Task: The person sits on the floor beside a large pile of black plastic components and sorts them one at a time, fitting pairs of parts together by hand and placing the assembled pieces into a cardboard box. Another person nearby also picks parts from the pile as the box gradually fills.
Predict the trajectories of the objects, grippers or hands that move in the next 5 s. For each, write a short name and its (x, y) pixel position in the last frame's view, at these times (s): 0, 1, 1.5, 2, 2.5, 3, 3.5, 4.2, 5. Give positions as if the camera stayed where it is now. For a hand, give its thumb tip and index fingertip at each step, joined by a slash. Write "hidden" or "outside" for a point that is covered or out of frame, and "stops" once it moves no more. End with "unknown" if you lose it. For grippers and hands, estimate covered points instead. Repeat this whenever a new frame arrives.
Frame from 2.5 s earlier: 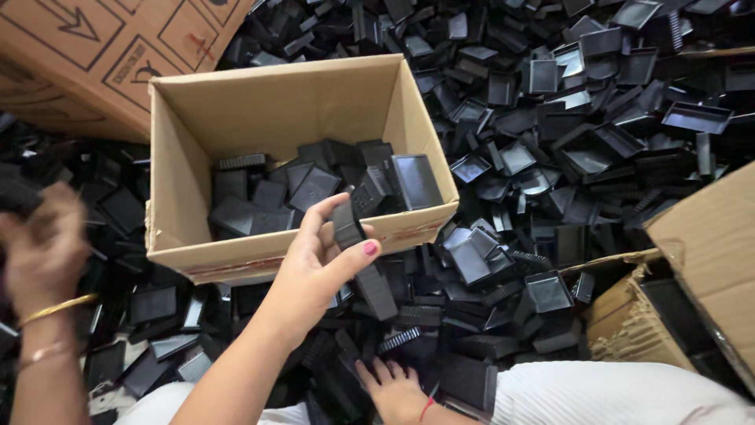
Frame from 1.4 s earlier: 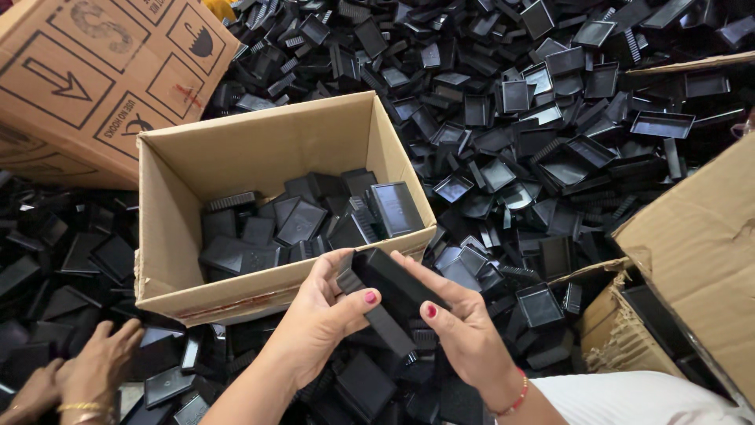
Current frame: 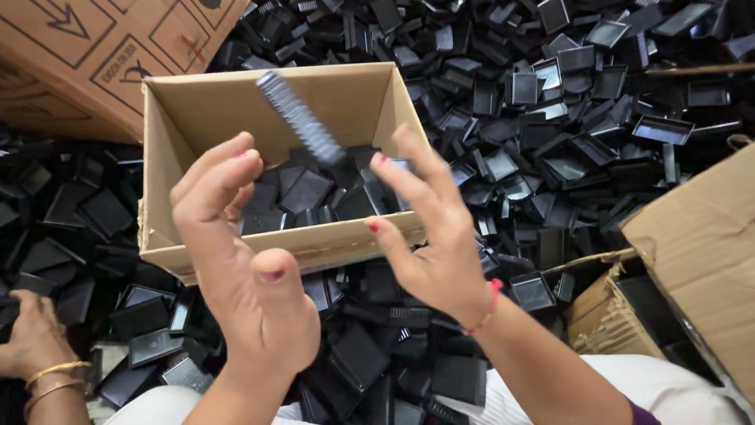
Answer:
ribbed black plastic lid: (300, 118) (266, 187) (266, 187) (266, 187) (266, 187) (266, 187) (266, 187) (266, 187) hidden
ribbed black plastic lid: hidden (413, 263) (366, 242) (365, 254) (395, 287) (414, 285) (417, 282) (281, 122) hidden
black plastic tray: hidden hidden hidden (424, 308) (416, 302) (440, 272) (429, 279) (287, 120) hidden
left hand: (276, 259)/(251, 158) (420, 255)/(428, 227) (387, 259)/(359, 191) (378, 238)/(349, 200) (401, 258)/(397, 232) (425, 286)/(408, 226) (422, 286)/(400, 227) (164, 210)/(217, 147) (272, 208)/(257, 180)
right hand: (394, 241)/(397, 206) (421, 272)/(401, 255) (339, 325)/(324, 306) (422, 296)/(425, 279) (429, 293)/(427, 251) (456, 300)/(448, 243) (428, 323)/(441, 272) (376, 196)/(408, 129) (342, 200)/(381, 156)

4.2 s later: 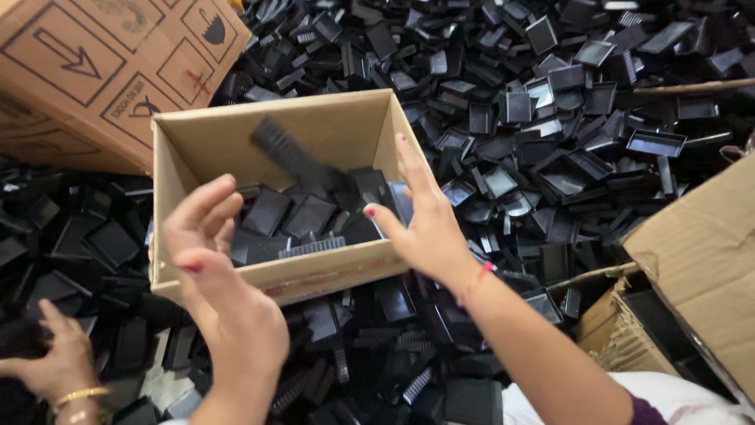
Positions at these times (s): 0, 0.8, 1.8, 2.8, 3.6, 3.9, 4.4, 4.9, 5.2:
open cardboard box: (289, 195) (289, 195) (292, 195) (247, 185) (266, 193) (268, 196) (274, 195) stops
black plastic tray: hidden hidden hidden hidden hidden (429, 308) (448, 292) (475, 294) (484, 268)
left hand: (188, 256)/(230, 184) (282, 236)/(266, 208) (350, 292)/(337, 263) (234, 249)/(214, 235) (303, 284)/(284, 252) (307, 284)/(288, 254) (341, 297)/(343, 263) (381, 389)/(400, 388) (431, 314)/(417, 286)
right hand: (381, 216)/(410, 150) (346, 218)/(382, 173) (375, 403)/(372, 359) (376, 240)/(398, 218) (407, 283)/(412, 271) (426, 326)/(424, 317) (453, 299)/(441, 278) (505, 276)/(472, 266) (493, 274)/(480, 238)

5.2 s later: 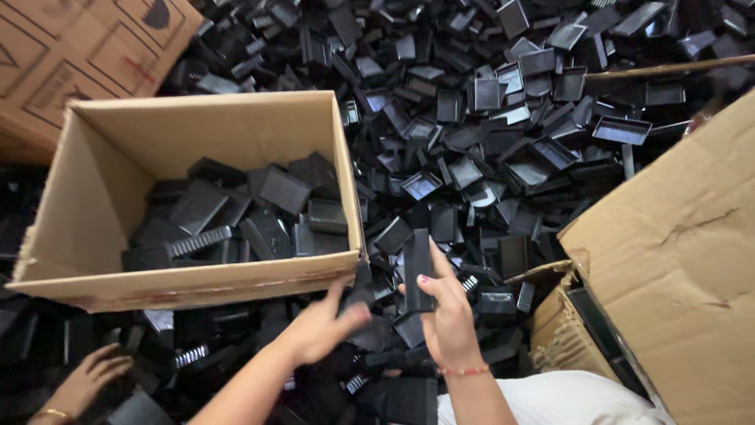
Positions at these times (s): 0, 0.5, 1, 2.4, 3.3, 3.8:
black plastic tray: (418, 272) (383, 307) (397, 297) hidden hidden hidden
ribbed black plastic lid: (357, 301) (357, 316) (379, 309) hidden hidden hidden
ribbed black plastic lid: hidden hidden hidden hidden (343, 327) (356, 312)
black plastic tray: hidden hidden hidden (363, 329) (356, 325) (368, 307)
left hand: (369, 319)/(361, 289) (366, 340)/(344, 244) (388, 342)/(370, 234) (286, 343)/(310, 312) (342, 322)/(336, 272) (350, 327)/(347, 256)
right hand: (424, 278)/(417, 240) (392, 333)/(382, 271) (413, 333)/(405, 269) (375, 350)/(380, 308) (344, 369)/(348, 289) (376, 323)/(365, 268)

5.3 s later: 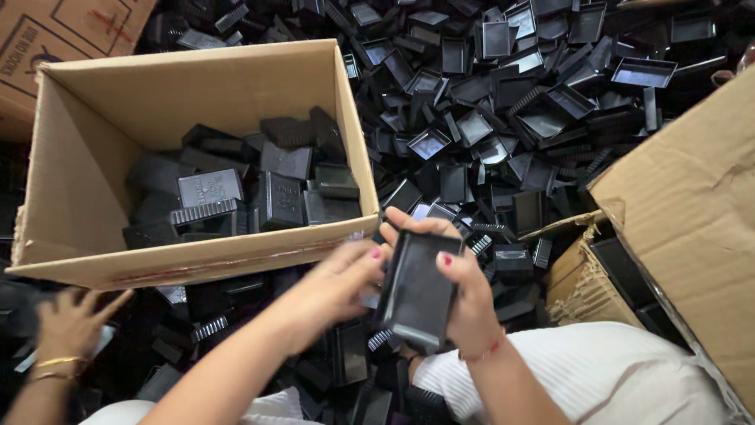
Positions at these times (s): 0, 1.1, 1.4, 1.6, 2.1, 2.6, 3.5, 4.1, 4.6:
ribbed black plastic lid: (419, 289) (342, 278) (342, 279) (332, 267) (315, 237) (366, 290) (363, 262) stops
black plastic tray: hidden hidden hidden hidden (372, 288) (396, 254) (397, 238) (400, 239) (378, 251)
left hand: (376, 257)/(386, 259) (332, 269)/(353, 215) (336, 274)/(352, 218) (317, 253)/(343, 194) (308, 235)/(313, 190) (372, 284)/(376, 223) (383, 281)/(362, 196) (375, 274)/(352, 199) (358, 260)/(338, 202)
right hand: (442, 265)/(424, 243) (426, 236)/(451, 201) (418, 270)/(428, 232) (408, 290)/(402, 276) (375, 305)/(368, 291) (400, 249)/(402, 204) (425, 275)/(405, 218) (420, 288)/(400, 233) (373, 294)/(386, 234)

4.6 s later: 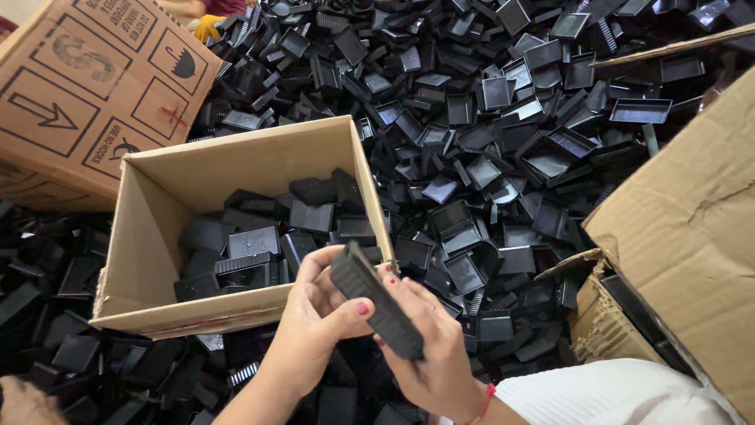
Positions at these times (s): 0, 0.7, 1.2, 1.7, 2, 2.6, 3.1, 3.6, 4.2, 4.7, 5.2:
ribbed black plastic lid: (375, 302) (253, 209) stops
ribbed black plastic lid: hidden hidden (407, 343) (404, 314) (341, 311) (353, 305) (388, 307) (385, 303) hidden hidden hidden
black plastic tray: hidden hidden hidden hidden (414, 306) (434, 247) (411, 296) (390, 298) hidden hidden hidden
left hand: (367, 303)/(351, 253) (348, 298)/(351, 238) (380, 324)/(363, 257) (406, 321)/(400, 251) (295, 274)/(331, 245) (352, 283)/(345, 253) (408, 321)/(387, 248) (392, 294)/(357, 249) (365, 268)/(328, 199) (394, 287)/(365, 216) (394, 299)/(369, 227)
right hand: (382, 335)/(390, 280) outside/(365, 407) (409, 345)/(398, 326) (435, 298)/(404, 295) (413, 287)/(424, 263) (448, 265)/(472, 224) (423, 321)/(414, 264) (398, 331)/(406, 287) (469, 396)/(427, 398) (446, 388)/(417, 392) (463, 361)/(441, 371)

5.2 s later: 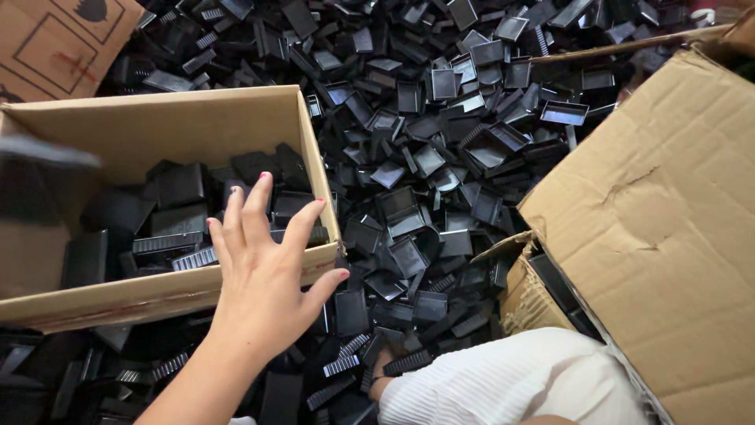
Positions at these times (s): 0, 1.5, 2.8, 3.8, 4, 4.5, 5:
ribbed black plastic lid: hidden (377, 223) (302, 245) (274, 241) (267, 219) (359, 212) (389, 206)
black plastic tray: hidden hidden hidden (371, 277) (366, 279) (390, 174) (407, 191)
left hand: (342, 277)/(318, 202) (352, 239)/(321, 202) (310, 272)/(269, 182) (268, 234)/(261, 177) (255, 212)/(262, 186) (359, 203)/(328, 171) (403, 213)/(374, 162)
right hand: (410, 334)/(388, 346) (385, 223)/(385, 229) (379, 294)/(384, 274) (387, 283)/(380, 271) (372, 296)/(362, 293) (409, 183)/(383, 166) (425, 211)/(408, 169)

